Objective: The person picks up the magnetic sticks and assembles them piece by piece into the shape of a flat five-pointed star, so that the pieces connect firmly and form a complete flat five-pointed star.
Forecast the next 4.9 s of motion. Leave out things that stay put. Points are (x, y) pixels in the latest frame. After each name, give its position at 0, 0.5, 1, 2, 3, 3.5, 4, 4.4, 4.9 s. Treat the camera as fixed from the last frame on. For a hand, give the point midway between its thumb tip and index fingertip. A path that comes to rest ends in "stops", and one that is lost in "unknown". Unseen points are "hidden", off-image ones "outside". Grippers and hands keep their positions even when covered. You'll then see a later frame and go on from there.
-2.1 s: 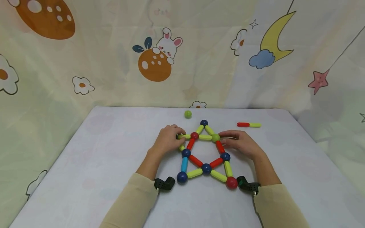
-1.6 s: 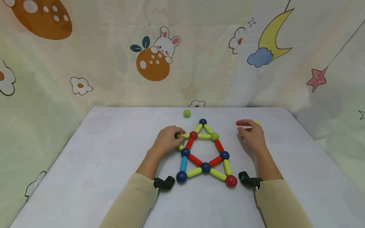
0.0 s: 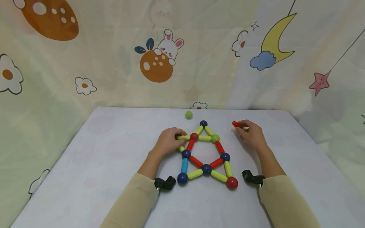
red magnetic stick: (237, 125) (236, 128) (228, 137) (226, 140) stops
lime green magnetic stick: (245, 129) (245, 132) (238, 136) (241, 133) (242, 133) (244, 130) (239, 137) (236, 148) (233, 152)
right hand: (239, 127) (238, 128) (230, 139) (234, 134) (245, 134) (247, 131) (241, 138) (237, 149) (235, 151)

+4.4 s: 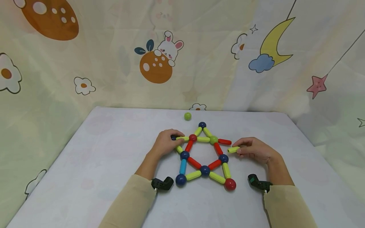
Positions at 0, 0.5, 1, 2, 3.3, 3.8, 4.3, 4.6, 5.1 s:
right hand: (236, 150) (234, 152) (235, 149) (228, 128) (197, 110) (189, 115) (189, 117) (189, 116) (193, 111)

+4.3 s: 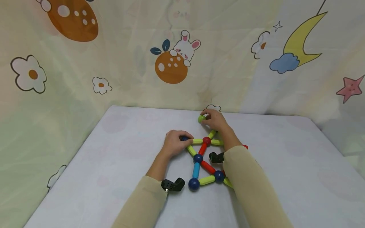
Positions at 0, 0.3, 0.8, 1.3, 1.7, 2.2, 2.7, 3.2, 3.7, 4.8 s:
green magnetic ball: (202, 119) (202, 118) (206, 113) (217, 113) (227, 118) (242, 126) (252, 134) (254, 143) (253, 147) (253, 151)
right hand: (203, 119) (204, 117) (208, 112) (218, 113) (229, 117) (244, 125) (255, 133) (256, 142) (254, 146) (254, 151)

